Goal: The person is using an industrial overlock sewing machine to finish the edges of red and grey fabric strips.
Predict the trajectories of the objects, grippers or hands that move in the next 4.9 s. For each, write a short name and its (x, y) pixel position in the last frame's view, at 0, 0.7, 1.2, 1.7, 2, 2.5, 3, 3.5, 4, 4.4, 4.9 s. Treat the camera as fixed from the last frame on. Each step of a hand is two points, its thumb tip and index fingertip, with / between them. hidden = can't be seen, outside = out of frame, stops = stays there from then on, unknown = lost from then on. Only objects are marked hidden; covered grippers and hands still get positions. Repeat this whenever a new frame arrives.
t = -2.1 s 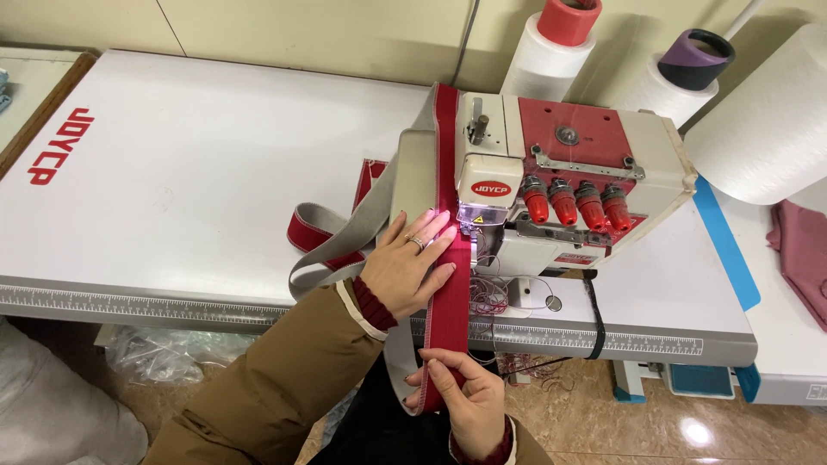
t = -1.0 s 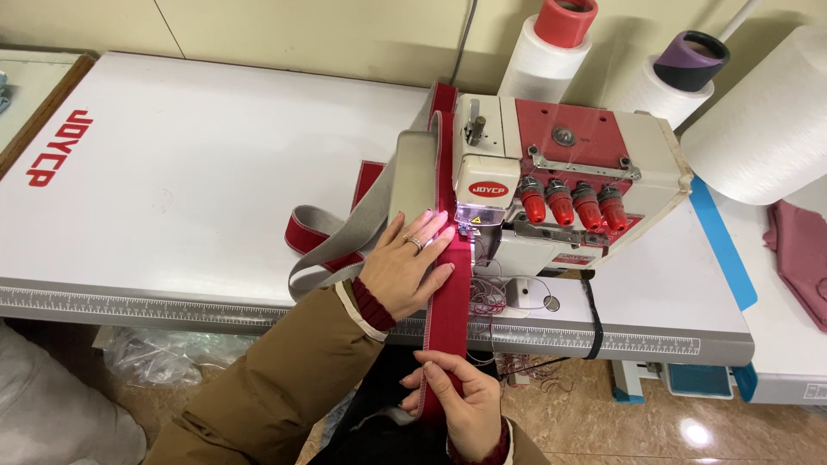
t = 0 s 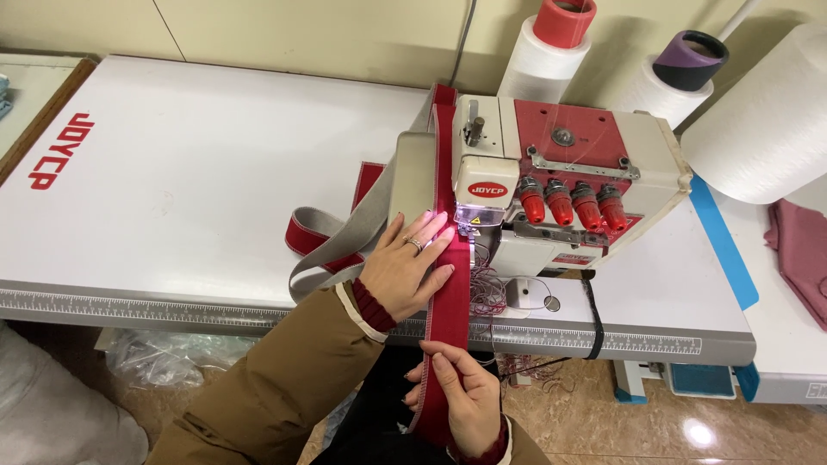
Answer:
red and grey fabric strip: (450, 256) (446, 200) (443, 179) (440, 157) (440, 143) (424, 191) (367, 218) (369, 228) (362, 212) (404, 211) (358, 230)
left hand: (450, 267)/(453, 231) (446, 260)/(453, 234) (444, 246)/(450, 212) (447, 226)/(450, 184) (444, 205)/(447, 167) (422, 199)/(415, 172) (423, 257)/(436, 254) (447, 261)/(458, 251) (439, 239)/(449, 232) (409, 233)/(412, 221) (481, 337)/(488, 289)
right hand: (437, 359)/(421, 346) (446, 321)/(438, 295) (440, 280)/(445, 260) (421, 277)/(444, 239) (407, 265)/(445, 219) (408, 271)/(446, 226) (416, 285)/(435, 265) (469, 270)/(467, 259) (491, 267)/(479, 260) (482, 278)/(476, 266) (491, 265)/(483, 272)

